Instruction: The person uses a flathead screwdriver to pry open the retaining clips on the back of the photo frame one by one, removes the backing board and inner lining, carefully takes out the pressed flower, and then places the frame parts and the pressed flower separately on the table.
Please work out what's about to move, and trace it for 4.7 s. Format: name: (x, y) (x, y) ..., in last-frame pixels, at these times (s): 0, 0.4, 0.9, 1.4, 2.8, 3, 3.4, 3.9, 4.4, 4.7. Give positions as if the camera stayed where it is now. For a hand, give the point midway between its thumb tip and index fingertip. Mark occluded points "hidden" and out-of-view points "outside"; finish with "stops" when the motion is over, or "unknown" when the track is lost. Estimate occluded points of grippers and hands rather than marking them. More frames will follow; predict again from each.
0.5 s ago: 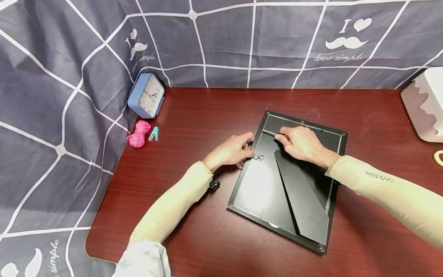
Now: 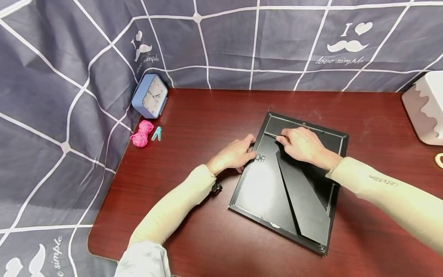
black photo frame: (290, 181) (300, 185) (301, 187) (302, 188) (318, 185) (321, 181) (323, 179) stops
black backing board with stand: (290, 181) (300, 185) (301, 187) (302, 188) (318, 185) (321, 181) (323, 179) (321, 176) stops
yellow-handled flathead screwdriver: (286, 139) (296, 153) (295, 180) (299, 180) (282, 176) (279, 177) (273, 177) stops
left hand: (259, 149) (259, 161) (255, 159) (268, 134) (255, 184) (258, 185) (259, 172) stops
right hand: (284, 141) (292, 156) (288, 184) (292, 184) (277, 174) (275, 177) (272, 176) stops

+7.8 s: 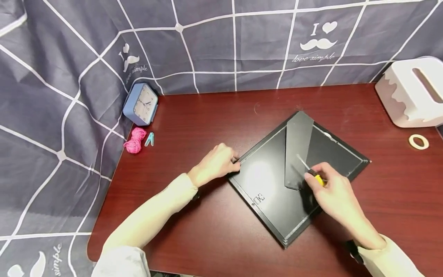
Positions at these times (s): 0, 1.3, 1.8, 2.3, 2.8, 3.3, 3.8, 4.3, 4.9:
black photo frame: (295, 172) (269, 177) (267, 177) (268, 176) (263, 165) stops
black backing board with stand: (295, 172) (271, 179) (263, 176) (263, 176) (263, 176) (263, 176) (258, 171) (261, 169) (266, 165)
yellow-handled flathead screwdriver: (316, 177) hidden hidden hidden (432, 191) stops
left hand: (238, 166) (225, 196) (223, 196) (224, 198) (223, 189) stops

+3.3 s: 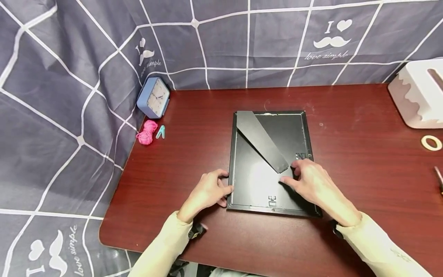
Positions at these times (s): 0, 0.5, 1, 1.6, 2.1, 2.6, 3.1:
black backing board with stand: (273, 160) (273, 159) (276, 157) (282, 153) (279, 151) (282, 149) (306, 147)
right hand: (287, 176) (287, 172) (289, 171) (316, 188) (314, 186) (312, 193) (339, 185)

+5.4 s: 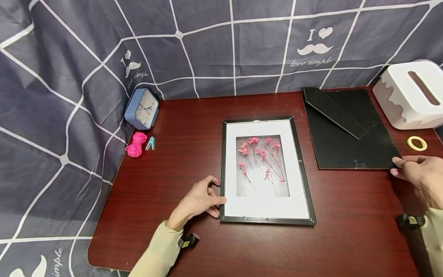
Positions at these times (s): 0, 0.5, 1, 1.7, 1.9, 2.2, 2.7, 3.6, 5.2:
left hand: (226, 194) (226, 194) (226, 194) (226, 181) stops

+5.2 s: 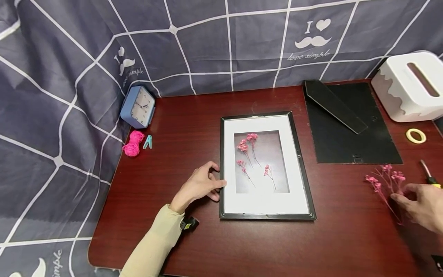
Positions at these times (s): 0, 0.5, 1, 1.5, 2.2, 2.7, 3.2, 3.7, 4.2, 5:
small pink pressed flower sprig: (253, 146) (253, 146) (253, 146) (253, 146) (253, 146) (253, 146) (251, 145) (258, 141) (267, 138) (322, 156)

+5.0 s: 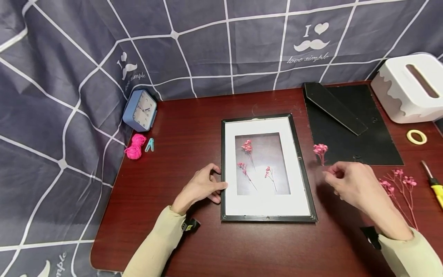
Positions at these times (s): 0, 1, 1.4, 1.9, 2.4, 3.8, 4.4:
small pink pressed flower sprig: (322, 157) hidden hidden hidden (369, 182) stops
small pink pressed flower sprig with dense head: (249, 151) (249, 151) (249, 151) (249, 151) (249, 151) (245, 150) (267, 152)

